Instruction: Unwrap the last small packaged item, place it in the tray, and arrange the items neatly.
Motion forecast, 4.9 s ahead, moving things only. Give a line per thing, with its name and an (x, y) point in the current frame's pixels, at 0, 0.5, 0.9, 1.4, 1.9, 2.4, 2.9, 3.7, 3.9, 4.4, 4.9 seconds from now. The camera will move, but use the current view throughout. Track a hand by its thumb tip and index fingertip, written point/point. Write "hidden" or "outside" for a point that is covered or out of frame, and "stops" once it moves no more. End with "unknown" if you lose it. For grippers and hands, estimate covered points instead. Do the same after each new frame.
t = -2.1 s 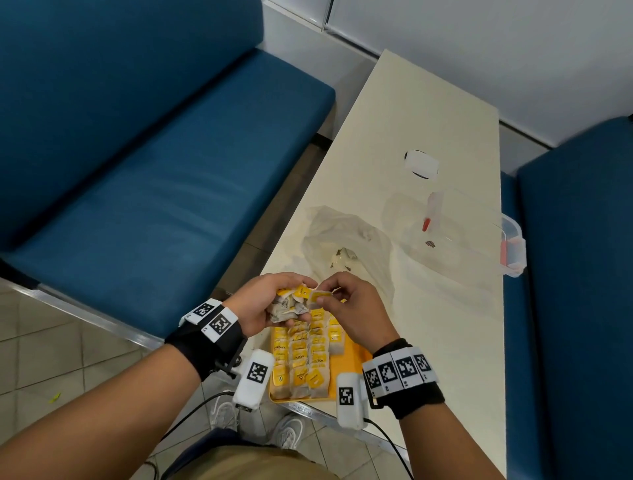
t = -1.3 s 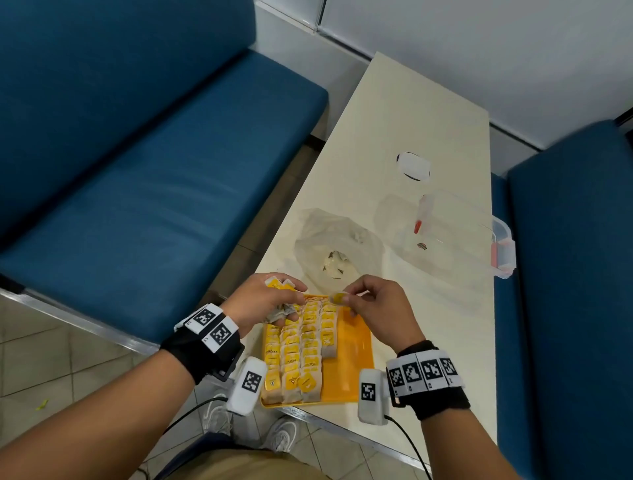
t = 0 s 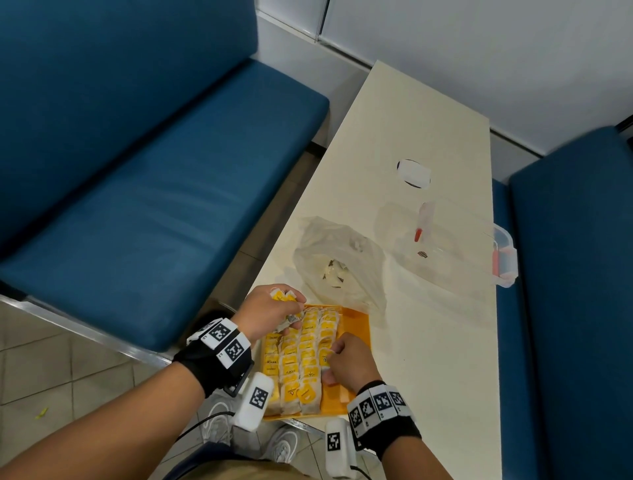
bunch of yellow-tagged tea bags: (286, 306) (292, 323) (287, 325) (289, 329) (281, 322) (297, 311) (288, 321) (286, 321) (286, 321) (287, 334) (290, 337)
yellow-tagged tea bag: hidden (308, 310) (306, 314) (308, 321) (326, 315) (324, 310) (343, 355) (327, 370) stops
left hand: (301, 308)/(304, 306) (308, 287)/(319, 299) (303, 290)/(315, 306) (308, 291)/(321, 310) (304, 293)/(308, 310) (324, 317)/(324, 315) (303, 315)/(297, 297) (302, 313)/(299, 300) (302, 312)/(298, 300) (302, 280)/(323, 310) (297, 277)/(323, 296)
right hand: (330, 366)/(330, 352) (307, 318)/(307, 294) (303, 324)/(307, 300) (307, 326)/(308, 312) (331, 314)/(335, 311) (331, 311)/(337, 310) (349, 355)/(349, 350) (332, 364)/(334, 358) (332, 361)/(334, 355) (325, 319)/(324, 308) (297, 327)/(305, 316)

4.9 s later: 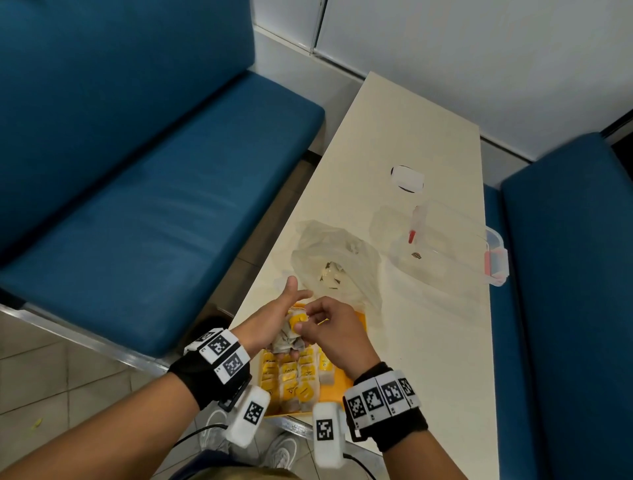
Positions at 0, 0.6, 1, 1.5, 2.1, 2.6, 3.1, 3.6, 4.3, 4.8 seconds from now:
bunch of yellow-tagged tea bags: (289, 335) (286, 322) (270, 315) (264, 296) (255, 309) (251, 306) (278, 323) (285, 325) (276, 321) (264, 299)
yellow-tagged tea bag: (298, 321) (313, 303) (327, 306) (341, 342) (327, 376) (320, 374) (321, 369) stops
yellow-tagged tea bag: hidden hidden hidden hidden hidden hidden (281, 318) (307, 310) (331, 321) (337, 353)
left hand: (295, 276)/(320, 295) (307, 311)/(306, 321) (288, 286)/(294, 296) (284, 290)/(284, 296) (274, 313)/(272, 299) (270, 308)/(267, 296) (274, 271)/(304, 292) (307, 299)/(310, 309) (293, 302)/(297, 306) (283, 298)/(282, 299)
right hand: (295, 325)/(302, 314) (317, 304)/(319, 302) (330, 303)/(333, 305) (356, 338)/(347, 333) (336, 384)/(328, 370) (330, 368)/(323, 361) (295, 320)/(301, 317) (308, 312)/(314, 310) (339, 321)/(342, 320) (343, 347)/(346, 346)

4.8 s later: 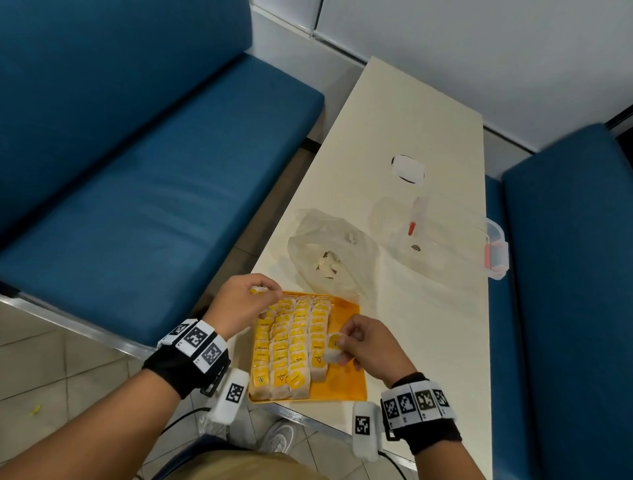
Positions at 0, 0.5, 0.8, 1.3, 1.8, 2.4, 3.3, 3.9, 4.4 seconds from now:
bunch of yellow-tagged tea bags: (260, 292) (251, 294) (251, 295) (248, 295) (286, 309) (283, 316) (286, 306) (278, 304) (281, 308)
yellow-tagged tea bag: (334, 346) (319, 370) (319, 371) (319, 371) (319, 369) (319, 369) (319, 369) (319, 369) hidden
yellow-tagged tea bag: hidden hidden hidden hidden (294, 303) (301, 306) (304, 307) (337, 332) (320, 379)
left hand: (280, 290)/(279, 292) (265, 297)/(266, 285) (266, 298)/(266, 285) (274, 300)/(264, 278) (285, 262)/(315, 277) (298, 290)/(309, 293) (297, 286)/(300, 298) (285, 284)/(287, 294) (286, 290)/(286, 301)
right hand: (340, 340)/(343, 339) (326, 365)/(323, 362) (327, 367)/(323, 364) (326, 364)/(326, 358) (287, 308)/(295, 295) (313, 307)/(305, 293) (306, 307)/(309, 304) (345, 329)/(348, 328) (329, 373)/(325, 370)

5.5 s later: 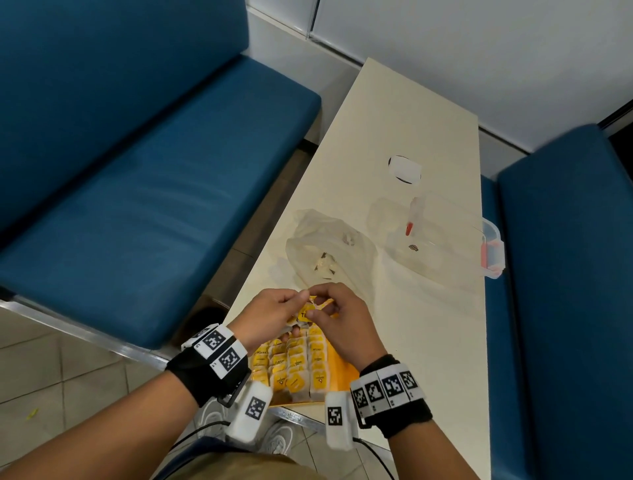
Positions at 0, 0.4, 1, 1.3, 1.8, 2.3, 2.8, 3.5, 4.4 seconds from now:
orange tray of tea bags: (304, 350) (304, 350) (304, 350) (304, 350) (299, 352) (291, 367) stops
bunch of yellow-tagged tea bags: (298, 316) (290, 323) (292, 306) hidden hidden hidden hidden (267, 315) (290, 329)
yellow-tagged tea bag: (310, 309) (309, 313) (315, 305) (336, 317) (332, 330) (328, 336) (329, 327) hidden hidden
left hand: (308, 290)/(313, 311) (303, 290)/(317, 298) (303, 308)/(307, 303) (269, 289)/(263, 281) (256, 309)/(261, 295) (255, 319)/(258, 302) (258, 321)/(260, 302) (267, 259)/(290, 286) (309, 266)/(327, 298)
right hand: (308, 311)/(307, 292) (309, 316)/(305, 303) (327, 303)/(322, 301) (348, 310)/(342, 308) (347, 330)/(341, 330) (334, 330)/(335, 331) (335, 327)/(339, 329) (310, 315)/(312, 298) (298, 327)/(297, 319)

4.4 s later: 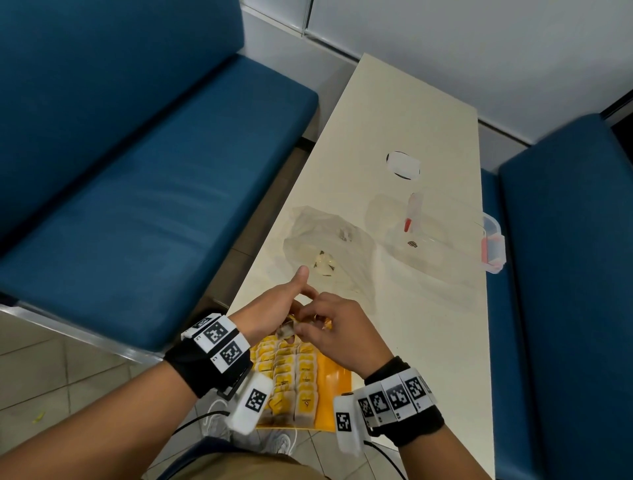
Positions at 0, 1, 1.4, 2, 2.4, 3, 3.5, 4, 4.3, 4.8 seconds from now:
yellow-tagged tea bag: (294, 325) (315, 316) (337, 312) (330, 331) (329, 333) (327, 335) hidden hidden hidden hidden
yellow-tagged tea bag: hidden hidden hidden hidden hidden hidden (294, 332) (318, 307) (319, 314) (324, 324)
left hand: (305, 265)/(324, 297) (314, 308)/(314, 316) (304, 302)/(307, 302) (297, 310)/(296, 305) (296, 311)/(296, 308) (290, 276)/(305, 302) (298, 274)/(312, 301) (311, 312)/(314, 310) (316, 312)/(316, 314) (322, 321)/(323, 315)
right hand: (295, 327)/(294, 319) (333, 315)/(322, 305) (350, 315)/(344, 312) (336, 333)/(337, 334) (335, 327)/(337, 328) (331, 322)/(340, 312) (295, 343)/(285, 326) (320, 314)/(323, 300) (327, 309)/(325, 307) (332, 314)/(328, 312)

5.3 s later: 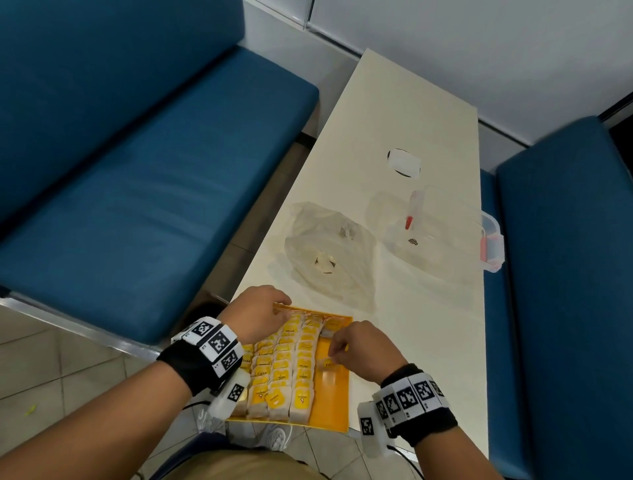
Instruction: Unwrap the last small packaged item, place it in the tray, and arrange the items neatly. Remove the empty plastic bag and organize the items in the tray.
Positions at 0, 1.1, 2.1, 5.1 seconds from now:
left hand: (291, 309)/(291, 296) (292, 255)/(296, 244) (316, 248)/(315, 256) unknown
right hand: (336, 354)/(329, 356) (349, 288)/(372, 271) (335, 279)/(348, 280) (371, 252)/(366, 242)

